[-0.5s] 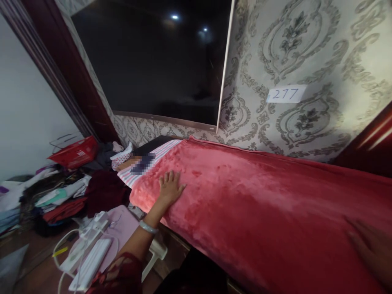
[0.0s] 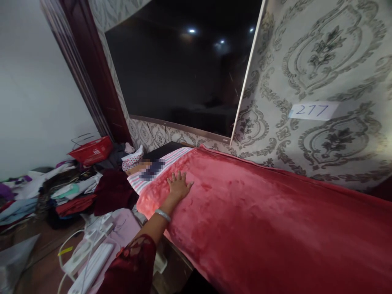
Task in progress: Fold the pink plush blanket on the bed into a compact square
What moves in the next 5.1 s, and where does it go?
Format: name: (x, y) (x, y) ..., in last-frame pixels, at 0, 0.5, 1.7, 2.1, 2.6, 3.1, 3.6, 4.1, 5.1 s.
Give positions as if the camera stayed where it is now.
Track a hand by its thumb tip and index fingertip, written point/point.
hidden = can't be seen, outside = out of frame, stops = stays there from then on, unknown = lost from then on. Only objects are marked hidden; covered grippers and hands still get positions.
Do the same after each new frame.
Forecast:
pink plush blanket: (263, 219) (295, 240) (276, 232) (279, 235) (275, 231) (274, 227) stops
left hand: (191, 181)/(184, 173) (214, 184)/(212, 175) (215, 179)/(213, 171) (216, 179)/(213, 172) (215, 179)/(213, 171) (215, 178)/(213, 171) (216, 178)/(213, 171) (216, 178)/(213, 171) (220, 179)/(217, 169)

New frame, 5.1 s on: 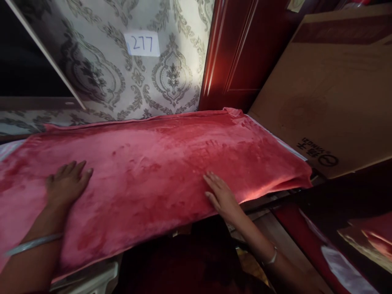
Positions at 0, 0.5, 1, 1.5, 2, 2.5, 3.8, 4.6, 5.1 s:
pink plush blanket: (156, 173) (158, 173) (161, 173) (165, 171) (166, 173) (164, 172) (163, 176) (165, 175) (161, 176)
left hand: (91, 169)/(86, 158) (88, 170)/(84, 163) (89, 172)/(85, 164) (89, 174)/(84, 165) (90, 174)/(86, 166) (91, 175)/(87, 167) (72, 189)/(67, 177) (70, 187)/(66, 175) (70, 181)/(63, 174)
right hand: (205, 192)/(201, 176) (157, 243)/(143, 220) (144, 228)/(134, 207) (136, 189)/(135, 171) (120, 191)/(111, 182) (88, 266)/(68, 270) outside (170, 188)/(162, 175) (174, 220)/(161, 199)

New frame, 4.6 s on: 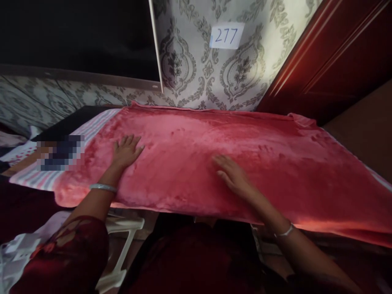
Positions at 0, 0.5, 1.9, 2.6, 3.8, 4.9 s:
pink plush blanket: (211, 162) (209, 161) (217, 151) (220, 151) (224, 148) (219, 151)
left hand: (141, 147)/(139, 138) (143, 142)/(138, 136) (214, 149)/(215, 140) stops
right hand: (217, 175)/(211, 161) (222, 202)/(212, 180) (258, 166)/(261, 150) (286, 162)/(287, 148) (250, 184)/(245, 167) (278, 152)/(282, 141)

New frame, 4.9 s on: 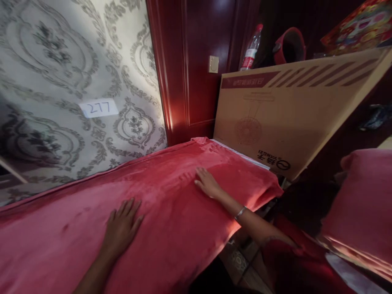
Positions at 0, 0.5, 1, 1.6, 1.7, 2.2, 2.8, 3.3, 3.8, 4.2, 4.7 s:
pink plush blanket: (146, 214) (139, 224) (141, 230) (135, 238) (137, 236) (129, 243) (122, 249) (125, 247) (128, 245) (116, 250) (124, 244)
left hand: (138, 215)/(139, 202) (138, 215)/(139, 202) (106, 225)/(108, 212) (65, 246)/(64, 232) (65, 246)/(65, 232) (66, 247)/(65, 233) (28, 254)/(29, 240) outside outside outside (22, 261)/(12, 255)
right hand: (193, 181)/(193, 169) outside/(130, 278) (164, 207)/(165, 192) (166, 193)/(167, 182) (158, 200)/(160, 188) (136, 225)/(126, 213) outside (91, 271)/(85, 248) (115, 214)/(117, 200) outside outside

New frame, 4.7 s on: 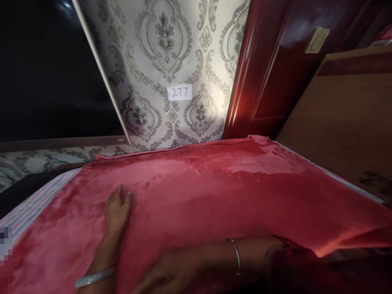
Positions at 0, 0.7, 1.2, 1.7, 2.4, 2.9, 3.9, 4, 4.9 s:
pink plush blanket: (190, 211) (197, 207) (196, 208) (204, 209) (208, 207) (204, 208) (206, 211) (201, 210) (201, 209)
left hand: (128, 192)/(122, 186) (146, 188)/(141, 180) (186, 185)/(179, 176) (184, 189)/(172, 180) (192, 192)/(189, 180) (97, 227)/(73, 227) (195, 198)/(192, 182) (193, 193)/(191, 181) (174, 199)/(169, 186)
right hand: outside (203, 190)/(200, 177) (207, 186)/(205, 174) (208, 190)/(204, 179) stops

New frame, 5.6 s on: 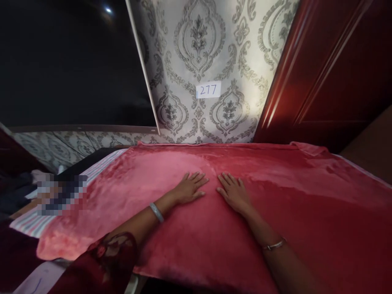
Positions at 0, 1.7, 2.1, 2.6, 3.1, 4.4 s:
left hand: (206, 193)/(210, 180) (155, 172)/(148, 166) (205, 190)/(208, 178) (153, 164)/(145, 163) (168, 184)/(165, 172) (219, 247)/(237, 239)

